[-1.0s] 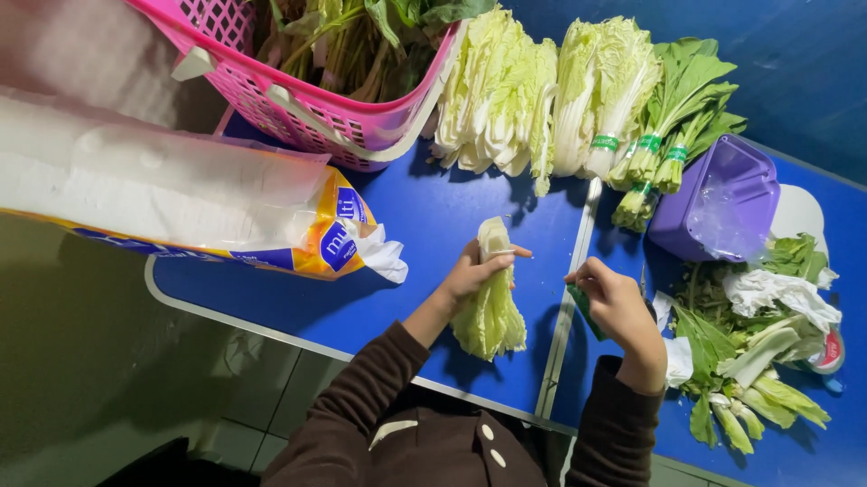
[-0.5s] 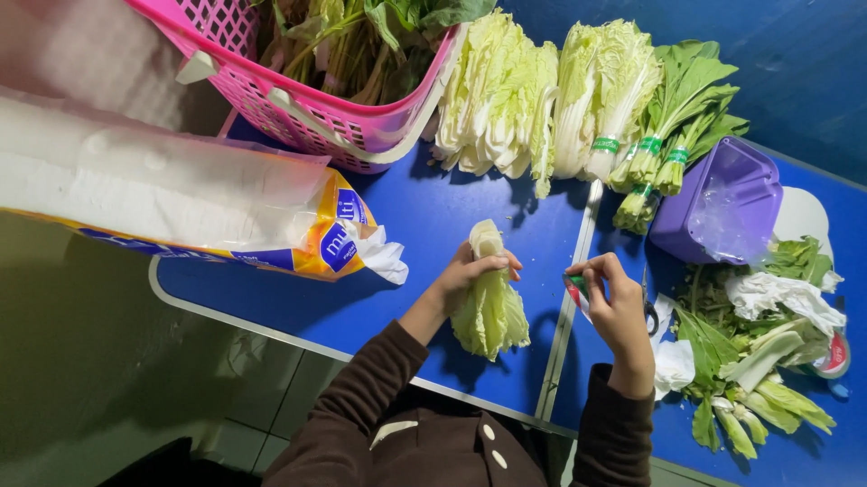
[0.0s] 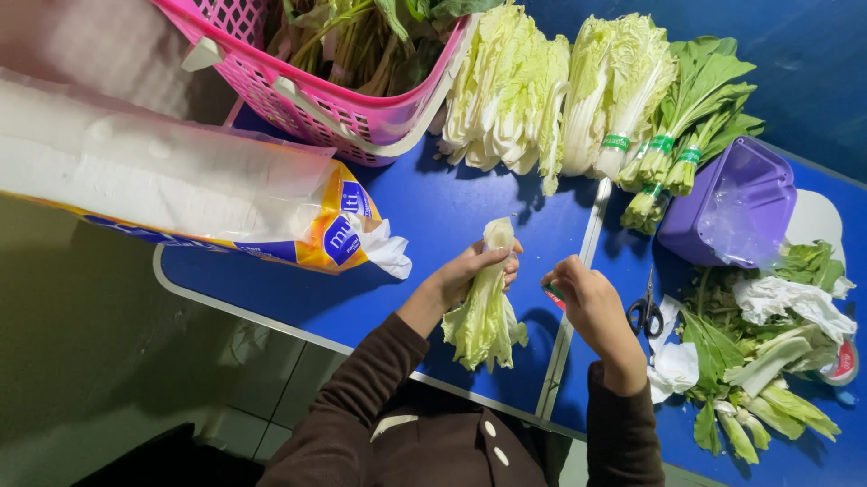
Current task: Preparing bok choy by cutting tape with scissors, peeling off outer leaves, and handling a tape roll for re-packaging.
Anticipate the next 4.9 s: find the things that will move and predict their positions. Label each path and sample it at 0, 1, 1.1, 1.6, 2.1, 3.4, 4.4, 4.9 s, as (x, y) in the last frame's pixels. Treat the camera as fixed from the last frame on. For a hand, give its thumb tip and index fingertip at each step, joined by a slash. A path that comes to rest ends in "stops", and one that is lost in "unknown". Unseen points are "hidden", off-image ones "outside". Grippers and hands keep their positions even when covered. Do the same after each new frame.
small bunch of pale napa cabbage leaves: (486, 300) (477, 293) (477, 293) (480, 298) (480, 299) (485, 297) (492, 298) (517, 295)
green tape roll: (555, 296) (526, 272) (525, 272) hidden hidden (541, 241) (559, 253) (583, 262)
left hand: (514, 251)/(519, 249) (510, 247)/(505, 248) (510, 244)/(506, 247) (504, 229)/(509, 243) (488, 226)/(499, 239) (523, 274)/(514, 237) (526, 266)/(524, 242) (540, 250)/(542, 239)
right hand: (550, 282)/(552, 280) (524, 270)/(527, 264) (522, 271)/(528, 267) (503, 259)/(508, 261) (501, 249)/(501, 251) (517, 259)/(531, 262) (529, 265)/(545, 268) (551, 271)/(569, 277)

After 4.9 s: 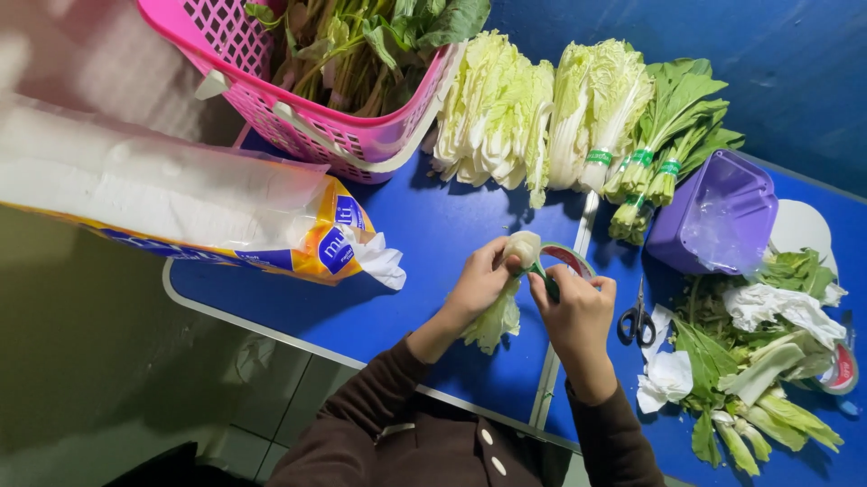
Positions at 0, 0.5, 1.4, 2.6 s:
small bunch of pale napa cabbage leaves: (501, 300) (517, 296) (524, 265) (499, 321)
green tape roll: (561, 266) (581, 274) (573, 276) (575, 269)
left hand: (522, 256)/(524, 247) (538, 252)/(539, 240) (543, 284)/(539, 233) (522, 278)/(546, 275)
right hand: (531, 276)/(549, 282) (549, 283)/(567, 290) (548, 304)/(556, 288) (549, 289)/(556, 287)

